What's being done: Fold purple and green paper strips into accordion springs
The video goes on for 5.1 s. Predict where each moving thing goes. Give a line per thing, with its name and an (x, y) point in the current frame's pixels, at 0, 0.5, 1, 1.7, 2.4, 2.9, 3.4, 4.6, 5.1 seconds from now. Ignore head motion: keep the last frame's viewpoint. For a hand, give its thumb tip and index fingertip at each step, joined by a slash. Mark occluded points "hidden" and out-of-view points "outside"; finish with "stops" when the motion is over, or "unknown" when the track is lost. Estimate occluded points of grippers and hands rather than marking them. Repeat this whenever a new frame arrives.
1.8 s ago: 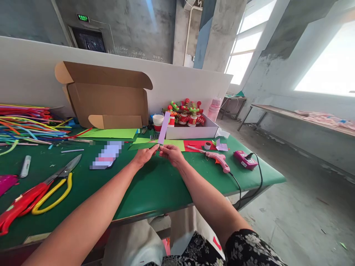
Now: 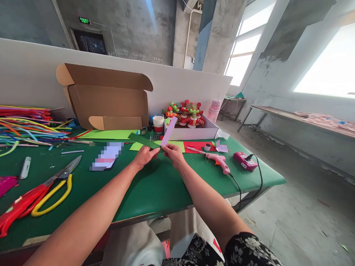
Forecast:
left hand: (162, 147)/(156, 156) (162, 146)/(156, 150) (160, 143)/(154, 148) (161, 144)/(158, 149) (161, 144)/(157, 150) (161, 144)/(157, 150) (162, 144)/(155, 151) (162, 148)/(159, 151) (160, 143)/(160, 148)

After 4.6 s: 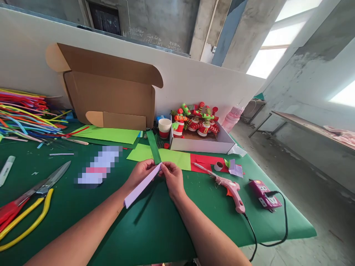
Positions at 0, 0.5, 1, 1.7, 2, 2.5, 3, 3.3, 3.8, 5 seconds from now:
joined purple and green paper strips: (157, 166) (161, 163) (161, 165) (161, 167) (160, 166) (161, 163) (159, 163) (159, 164) (157, 165) (161, 159)

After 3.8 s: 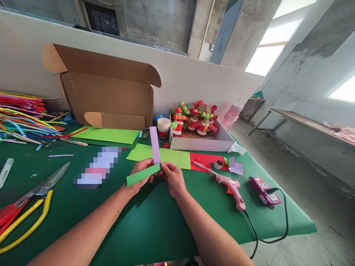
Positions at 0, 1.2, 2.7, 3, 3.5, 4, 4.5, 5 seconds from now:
joined purple and green paper strips: (156, 165) (160, 158) (163, 160) (160, 165) (160, 164) (157, 162) (159, 163) (157, 165)
left hand: (161, 168)/(160, 167) (162, 163)/(154, 175) (163, 164)/(159, 167) (161, 166)/(156, 171) (163, 164)/(158, 167) (158, 163)/(152, 164) (162, 164)/(155, 168) (165, 168)/(159, 169)

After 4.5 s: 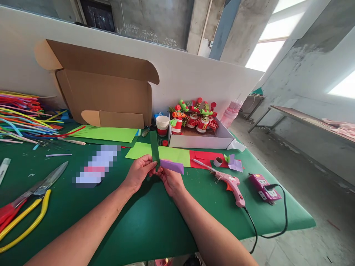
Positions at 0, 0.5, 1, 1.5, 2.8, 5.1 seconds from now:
joined purple and green paper strips: (159, 161) (156, 163) (156, 162) (157, 160) (161, 161) (166, 158)
left hand: (162, 161)/(154, 165) (164, 166)/(159, 166) (163, 166)/(159, 167) (160, 160)/(156, 163) (164, 162)/(162, 171) unknown
right hand: (159, 162)/(161, 164) (161, 158)/(160, 164) (161, 159)/(160, 163) (159, 160)/(161, 163) (161, 161)/(166, 166) (166, 156)/(167, 160)

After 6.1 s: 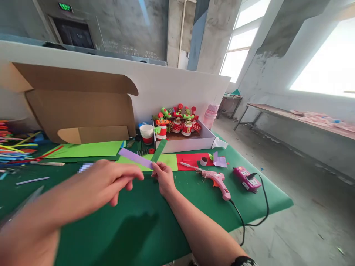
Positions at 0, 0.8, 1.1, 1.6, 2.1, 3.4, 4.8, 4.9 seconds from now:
joined purple and green paper strips: (152, 163) (146, 165) (147, 165) (148, 167) (149, 167) (146, 168) (142, 167) (142, 167)
left hand: (104, 199)/(106, 195) (149, 166)/(146, 170) (150, 166)/(147, 170) (153, 168)/(151, 169) (153, 168)/(152, 170) (149, 167)/(146, 170) (145, 166)/(141, 170) (145, 166)/(141, 170)
right hand: (152, 162)/(154, 166) (146, 166)/(151, 169) (147, 165)/(152, 169) (148, 165)/(152, 169) (148, 164)/(151, 168) (145, 168)/(152, 172) (144, 166)/(146, 170) (144, 166)/(146, 170)

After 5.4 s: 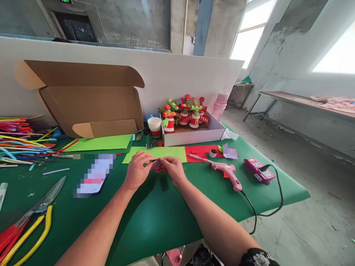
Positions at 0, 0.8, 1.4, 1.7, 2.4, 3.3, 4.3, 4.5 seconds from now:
joined purple and green paper strips: (157, 162) (162, 167) (157, 154) (154, 159) (155, 159) (165, 154) (157, 156) (160, 158)
left hand: (155, 159)/(158, 161) (153, 160)/(162, 158) (159, 159)/(161, 163) (160, 162)/(159, 162) (162, 164)/(162, 164) (147, 153)/(146, 154) (159, 160)/(155, 166) (161, 162)/(157, 166)
right hand: (157, 156)/(158, 162) (160, 156)/(161, 160) (162, 156)/(165, 158) (158, 159)/(161, 163) (158, 157)/(159, 164) (164, 155)/(167, 157) (156, 160)/(160, 163) (158, 159)/(161, 161)

